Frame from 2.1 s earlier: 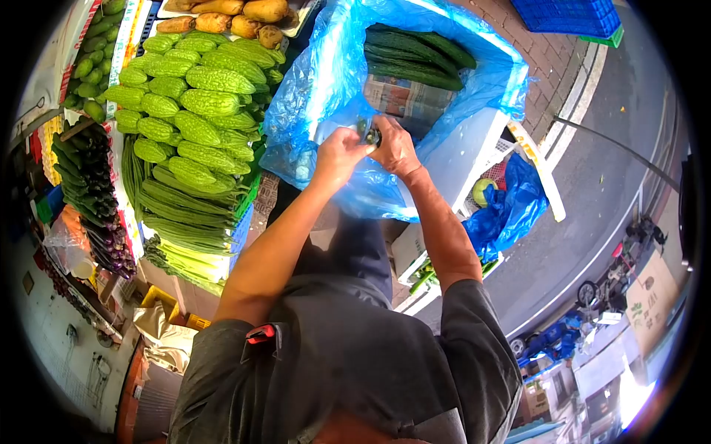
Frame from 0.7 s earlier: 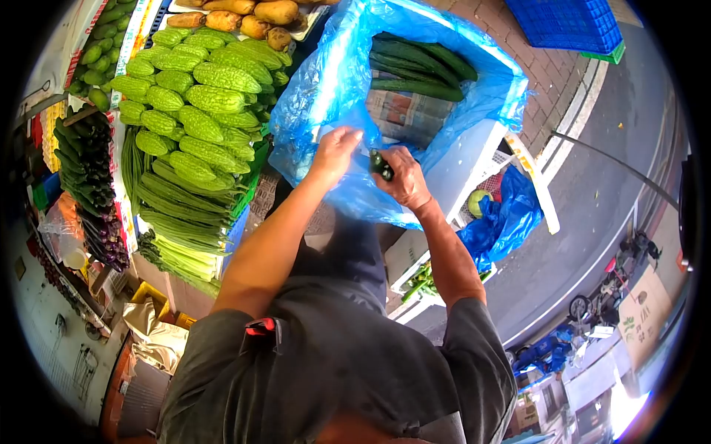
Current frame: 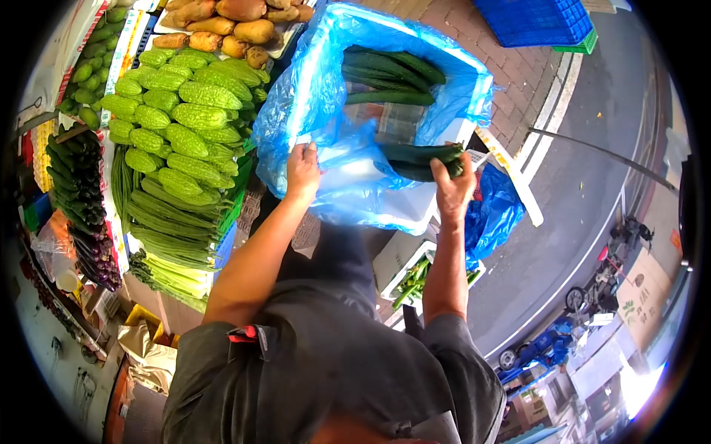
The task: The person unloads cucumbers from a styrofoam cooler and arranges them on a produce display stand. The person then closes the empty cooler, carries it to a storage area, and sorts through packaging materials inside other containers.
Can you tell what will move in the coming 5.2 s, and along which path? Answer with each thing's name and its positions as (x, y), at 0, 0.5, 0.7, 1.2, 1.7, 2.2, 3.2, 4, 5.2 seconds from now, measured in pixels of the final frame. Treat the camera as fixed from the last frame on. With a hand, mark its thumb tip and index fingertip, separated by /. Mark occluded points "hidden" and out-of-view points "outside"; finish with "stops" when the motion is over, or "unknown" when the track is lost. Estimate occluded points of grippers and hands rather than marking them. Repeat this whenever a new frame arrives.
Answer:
pair of long dark cucumbers: (420, 162) (470, 206) (323, 182) (54, 261) (29, 239) (33, 197) (39, 171) hidden hidden
blue plastic liner bag: (350, 122) (343, 124) (335, 118) (335, 118) (335, 118) (335, 118) (335, 118) (370, 110) (370, 91)
left hand: (314, 143)/(318, 148) (282, 247)/(249, 213) (255, 315)/(258, 266) (53, 297)/(53, 269) (22, 257)/(23, 246) (26, 211)/(30, 209) (29, 183)/(30, 188) (309, 97)/(283, 70) (375, 89)/(377, 75)
right hand: (435, 160)/(447, 144) (577, 268)/(587, 233) (511, 308)/(488, 241) (33, 288)/(30, 263) (26, 251)/(26, 242) (38, 208)/(41, 204) (109, 213)/(118, 206) (395, 182)/(393, 178) (342, 126)/(351, 114)

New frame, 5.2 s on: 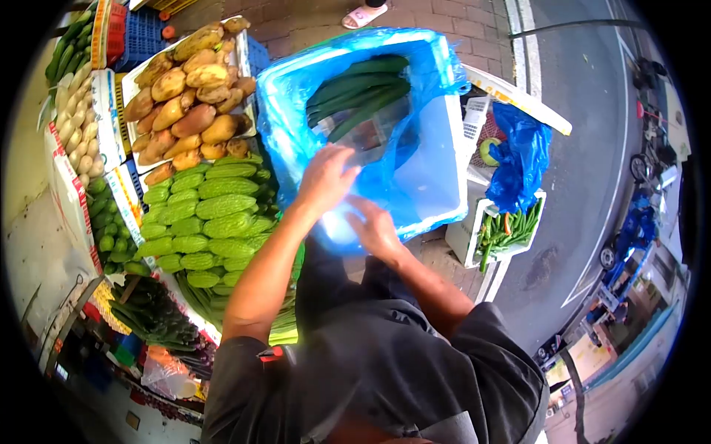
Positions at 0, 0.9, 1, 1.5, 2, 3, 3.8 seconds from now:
large bunch of dark cucumbers: (358, 95) (358, 95) (358, 95) (371, 77) (370, 76) (375, 81) (388, 87)
left hand: (355, 169)/(349, 152) (372, 131)/(365, 120) (362, 110)/(355, 104) (328, 75)/(320, 77) (333, 72)/(321, 74) (359, 79)/(329, 83) (376, 92)/(355, 100)
right hand: (349, 215)/(350, 199) (340, 130)/(338, 127) (333, 129)/(340, 127) (331, 102)/(329, 110) (336, 96)/(336, 96) (359, 101)/(342, 95) (391, 109)/(362, 103)

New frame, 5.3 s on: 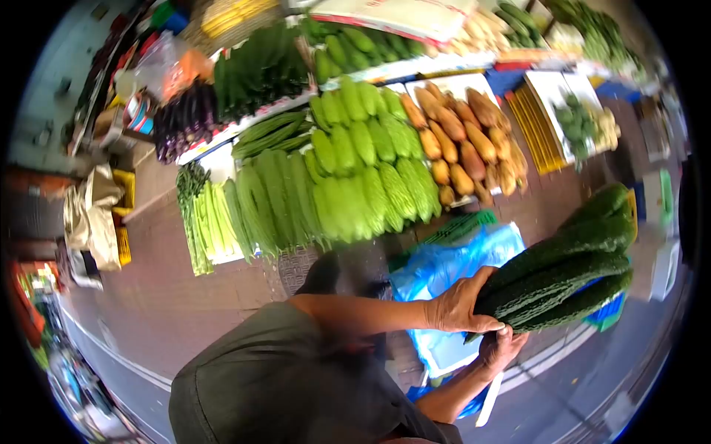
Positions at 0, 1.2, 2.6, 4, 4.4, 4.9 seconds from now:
large bunch of dark cucumbers: (555, 272) (248, 55) (243, 54) (255, 65) stops
left hand: (497, 328)/(500, 273) (189, 56)/(187, 69) (186, 51)/(183, 54) (319, 159)/(323, 154) (464, 279)/(465, 272) (499, 261)/(497, 254)
right hand: (502, 326)/(518, 302) (204, 54)/(212, 56) (189, 67)/(191, 59) (370, 231)/(374, 232) (477, 273)/(477, 272) (484, 280)/(495, 276)

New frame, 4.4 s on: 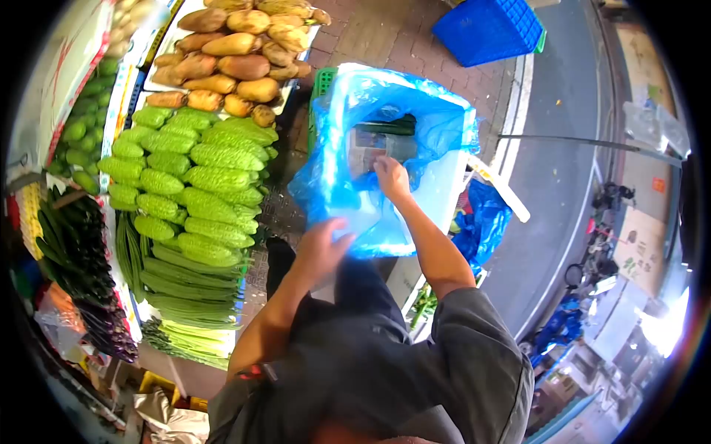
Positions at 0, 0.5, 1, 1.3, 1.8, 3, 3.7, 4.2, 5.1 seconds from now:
small bunch of dark cucumbers: (389, 125) (389, 125) (388, 115) (386, 114) (389, 114) (398, 121) (424, 167) (331, 274) (49, 320)
wet newspaper sheet: (375, 150) (391, 143) (384, 146) (379, 155) stops
left hand: (351, 236)/(344, 222) (393, 109)/(384, 104) (387, 93)/(379, 91) (388, 98)/(374, 90) (394, 98)/(373, 92) (417, 122)/(393, 121) (441, 197)/(419, 192) (305, 389)/(288, 356) (55, 346)/(61, 342)
right hand: (376, 165)/(377, 160) (400, 140)/(407, 124) (402, 137)/(407, 135) (391, 112)/(386, 114) (397, 111)/(391, 113) (415, 120)/(402, 130) (446, 180)/(423, 169) (313, 353)/(312, 319) (48, 315)/(45, 302)

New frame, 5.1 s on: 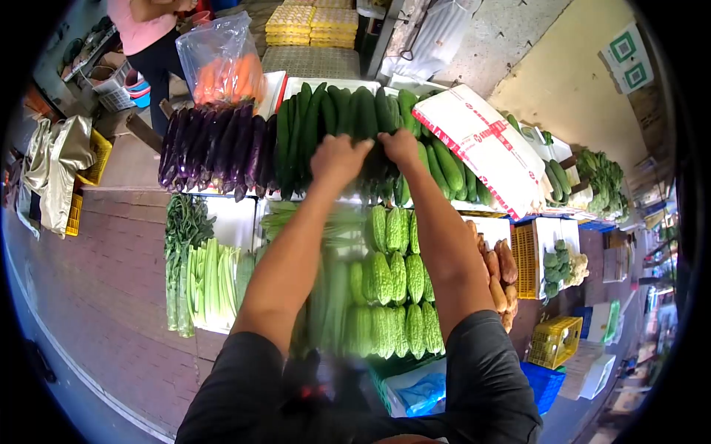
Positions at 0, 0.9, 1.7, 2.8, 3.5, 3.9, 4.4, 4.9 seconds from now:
small bunch of dark cucumbers: (369, 128) (354, 116) (356, 120) (356, 120) hidden hidden hidden hidden
blue plastic liner bag: (422, 394) (422, 394) (422, 394) (422, 394) (422, 394) (422, 394) (437, 388) (472, 402)
left hand: (369, 145)/(341, 141) (313, 152)/(294, 138) (281, 268)/(274, 257) (274, 298)/(265, 284) (440, 380)/(437, 368) (467, 411)/(466, 397) (477, 397)/(474, 395) (517, 443)/(517, 439)
right hand: (380, 134)/(394, 140) (346, 121)/(364, 110) (375, 139)/(380, 128) (363, 179)/(373, 150) (530, 426)/(532, 422) (455, 424)/(459, 420) (477, 436)/(476, 435) outside

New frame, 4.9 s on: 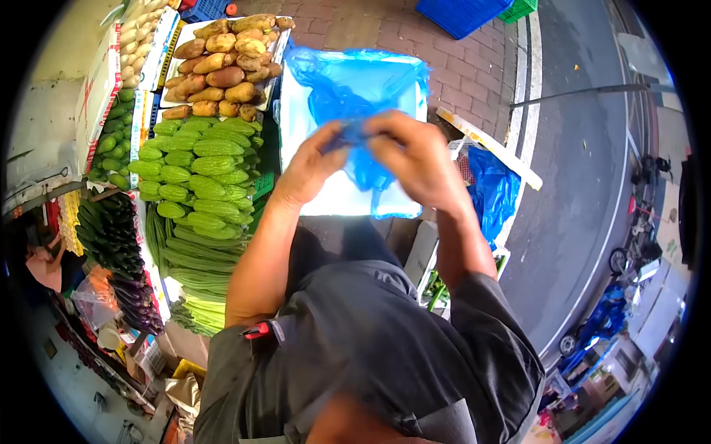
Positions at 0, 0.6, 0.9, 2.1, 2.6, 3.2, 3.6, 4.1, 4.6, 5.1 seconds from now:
blue plastic liner bag: (355, 111) (316, 193) (322, 215) (376, 231) (315, 265) (304, 256) (309, 240) (304, 237) (306, 240) (299, 243)
wet newspaper sheet: (352, 139) (352, 139) (352, 139) (352, 139) (326, 144) (322, 145) (296, 161) (290, 153) (310, 130) (331, 114)
clear plastic bottle with black cap: hidden hidden (378, 139) (378, 139) (378, 139) (378, 139) (351, 136) (323, 118) (301, 90) (301, 90)
left hand: (348, 149)/(355, 127) (248, 179)/(266, 164) (308, 197)/(319, 186) (290, 252)/(293, 240) (240, 223)/(246, 213) (234, 206)/(236, 201) (254, 226)/(254, 217) (251, 223)/(250, 210) (252, 218)/(254, 210) (249, 200)/(251, 195)
right hand: (375, 143)/(368, 132) (341, 202)/(342, 204) (355, 241)/(352, 233) (310, 188)/(313, 188) (283, 146)/(285, 143) (293, 125)/(294, 122) (312, 139)/(319, 129) (306, 110)/(318, 107) (302, 158)/(309, 146) (341, 133)/(346, 132)

